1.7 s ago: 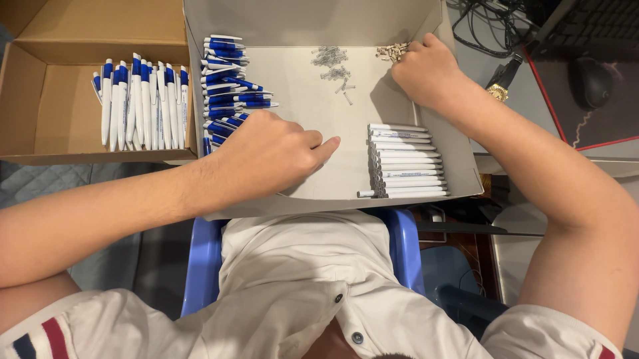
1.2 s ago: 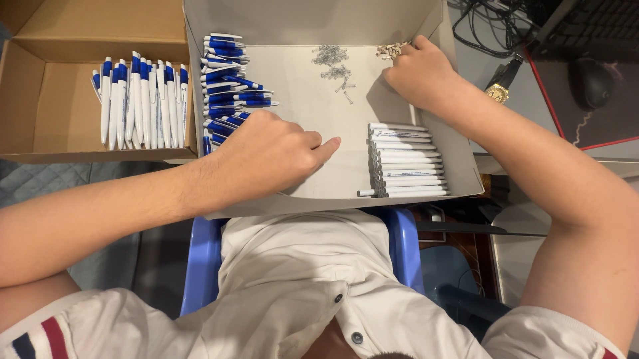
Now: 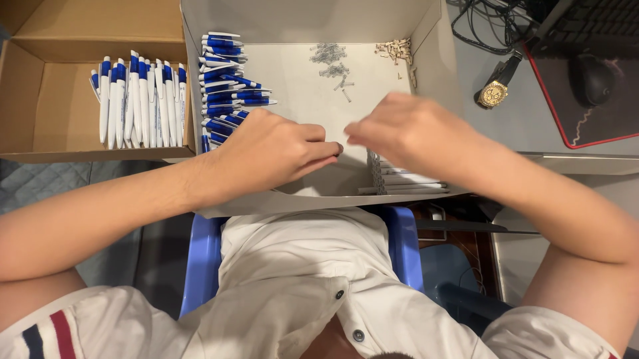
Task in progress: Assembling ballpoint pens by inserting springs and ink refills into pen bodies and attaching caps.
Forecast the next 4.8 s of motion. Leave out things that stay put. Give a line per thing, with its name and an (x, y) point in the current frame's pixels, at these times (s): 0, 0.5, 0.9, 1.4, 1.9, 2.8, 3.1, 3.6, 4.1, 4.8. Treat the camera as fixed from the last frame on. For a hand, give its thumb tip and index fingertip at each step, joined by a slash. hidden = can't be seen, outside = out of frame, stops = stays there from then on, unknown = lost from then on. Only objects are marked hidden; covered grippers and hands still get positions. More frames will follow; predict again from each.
small beige plastic pen part: (347, 137) (335, 155) (330, 154) (327, 153) hidden hidden hidden hidden hidden hidden
left hand: (335, 152)/(321, 153) (326, 159)/(325, 158) (327, 156)/(321, 159) (321, 157)/(312, 158) (251, 84)/(233, 90) (242, 113)/(250, 110) (238, 112)/(246, 113) (241, 117)/(243, 122) (247, 114)/(239, 119) (300, 139)/(291, 132)
right hand: (361, 137)/(352, 136) (340, 154)/(344, 156) (336, 158)/(341, 159) (332, 155)/(335, 156) (339, 152)/(325, 139) (337, 154)/(335, 147) (339, 155)/(326, 145) (338, 152)/(335, 148) (343, 154)/(331, 147) (352, 147)/(326, 141)

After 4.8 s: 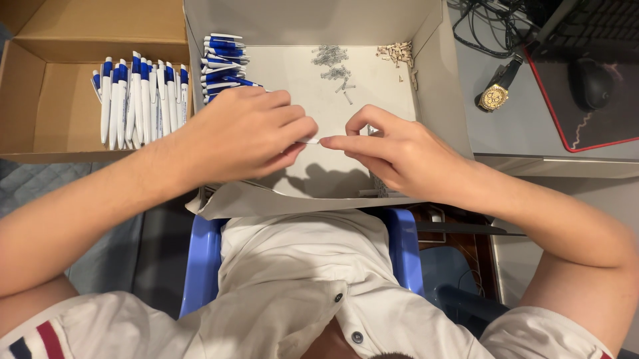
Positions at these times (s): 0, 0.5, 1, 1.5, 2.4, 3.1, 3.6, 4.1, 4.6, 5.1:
white pen barrel: (366, 161) (359, 162) (359, 164) (358, 165) (352, 168) (357, 170) (371, 172) (367, 166) (362, 164) (360, 166)
blue pen cap with white clip: (305, 141) (331, 159) (333, 162) (333, 163) hidden (333, 168) (307, 170) stops
left hand: (301, 140)/(292, 134) (324, 161)/(325, 150) (330, 171)/(327, 156) (331, 174)/(327, 160) (325, 163)/(327, 164) (334, 172)/(334, 163) (317, 177)/(326, 160) (325, 174)/(336, 153) (330, 176)/(340, 155) (330, 176)/(341, 156)
right hand: (353, 149)/(327, 143) (348, 163)/(341, 156) (347, 162)/(345, 157) (346, 165)/(341, 154) (350, 172)/(335, 141) (351, 181)/(352, 147) (393, 178)/(395, 166) (389, 159)/(385, 158) (393, 154)/(381, 163) (398, 152)/(392, 186)

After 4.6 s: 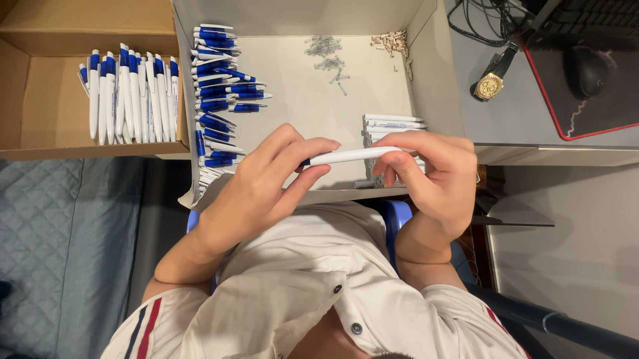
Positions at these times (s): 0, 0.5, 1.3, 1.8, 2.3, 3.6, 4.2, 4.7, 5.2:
blue pen cap with white clip: (304, 163) (305, 165) (293, 157) (294, 158) (299, 161) (290, 155) (295, 156) (301, 159) (295, 156)
left hand: (325, 168)/(334, 146) (325, 167)/(336, 147) (318, 158)/(320, 151) (314, 153)/(321, 153) (327, 166)/(322, 152) (312, 149)/(310, 157) (326, 163)/(321, 147) (327, 168)/(324, 148) (319, 158)/(317, 151)
right hand: (389, 144)/(376, 154) (393, 142)/(388, 176) (369, 160)/(385, 133) (377, 148)/(379, 147) (385, 143)/(384, 160) (376, 151)/(381, 146) (379, 147)/(378, 150) (394, 143)/(393, 172) (382, 159)/(377, 146)

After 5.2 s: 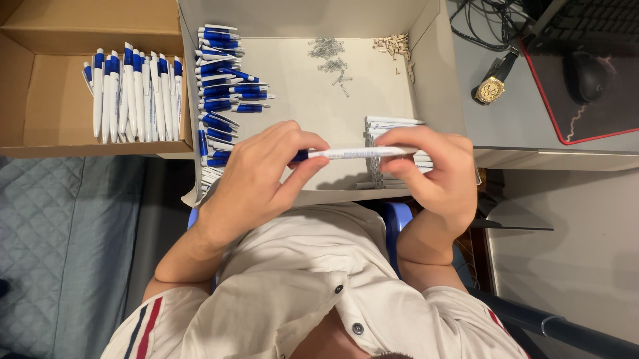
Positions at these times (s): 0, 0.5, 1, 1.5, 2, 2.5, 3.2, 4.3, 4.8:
white pen barrel: (361, 153) (361, 151) (364, 155) (368, 153) (374, 149) (369, 153) (362, 162) (336, 150) (345, 146)
blue pen cap with white clip: (300, 156) (298, 152) (306, 157) (308, 157) (304, 153) (301, 155) (295, 158) (272, 132) (283, 131)
left hand: (324, 158)/(322, 151) (319, 152)/(317, 152) (328, 165)/(332, 144) (321, 163)/(333, 140) (309, 160)/(321, 141) (306, 160)/(311, 142) (302, 162)/(303, 147) (273, 134)/(250, 107) (279, 136)/(267, 111)
right hand: (386, 159)/(381, 146) (377, 152)/(383, 148) (394, 142)/(389, 166) (401, 141)/(395, 160) (395, 146)/(400, 142) (393, 151)/(395, 149) (380, 167)/(389, 162) (386, 155)/(366, 150) (396, 149)/(374, 144)

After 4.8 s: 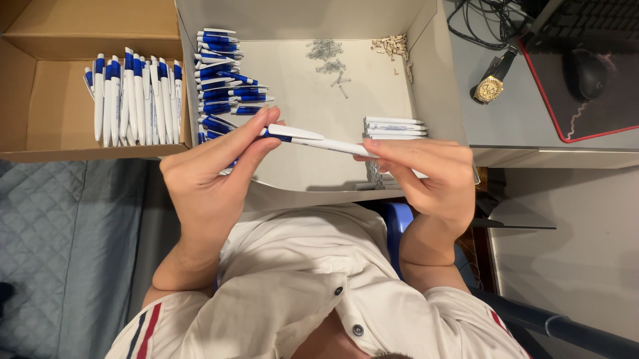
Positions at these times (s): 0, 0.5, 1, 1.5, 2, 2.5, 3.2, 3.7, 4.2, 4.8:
white pen barrel: (341, 147) (284, 128) (168, 101) (90, 83) (99, 97) hidden hidden (95, 109) stops
blue pen cap with white clip: (280, 133) (214, 123) (2, 38) (86, 42) (93, 61) (96, 63) (96, 65) stops
left hand: (275, 138)/(263, 113) (219, 126)/(202, 109) (15, 56)/(52, 59) (96, 64)/(101, 48) (116, 74)/(123, 96) (122, 74)/(112, 68) (110, 82)/(141, 52) (212, 107)/(248, 102) (270, 160)/(271, 153) (267, 188)/(265, 186)
right hand: (393, 149)/(371, 145) (383, 147)/(366, 140) (395, 151)/(364, 154) (384, 156)/(368, 161) (385, 155)/(367, 160) (383, 153)/(365, 158) (395, 153)/(378, 155) (406, 133)/(394, 136) (392, 136)/(381, 135) (391, 131)/(385, 138)

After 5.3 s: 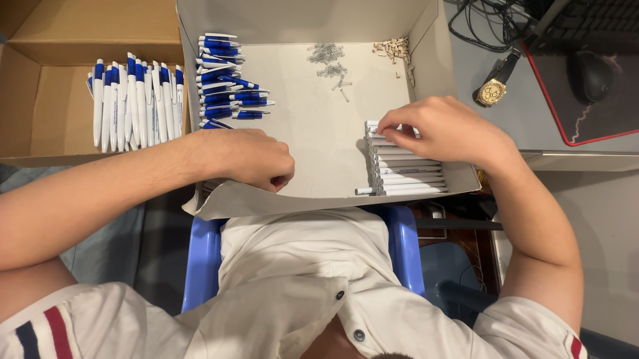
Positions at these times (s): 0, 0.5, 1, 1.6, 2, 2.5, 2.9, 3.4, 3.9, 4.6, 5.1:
thin white ink refill: hidden (278, 192) hidden hidden hidden hidden (313, 173) (312, 170) (316, 149) (331, 156) (329, 151)
left hand: (266, 186)/(263, 189) (269, 183)/(262, 187) (292, 171)/(283, 169) (323, 162)/(311, 162) (327, 162)/(315, 164) (331, 153)/(318, 157) (329, 141)/(318, 154) (325, 150)/(320, 154) (323, 152)/(325, 154) (331, 163)/(321, 154) (328, 156)/(321, 150)
right hand: (394, 133)/(386, 136) (396, 132)/(388, 135) (381, 108)/(384, 113) (354, 99)/(369, 89) (354, 93)/(366, 88) (350, 92)/(355, 89) (363, 86)/(359, 94) (354, 88)/(359, 86) (358, 113)/(358, 106) (352, 145)/(357, 147) (348, 148)/(347, 143)

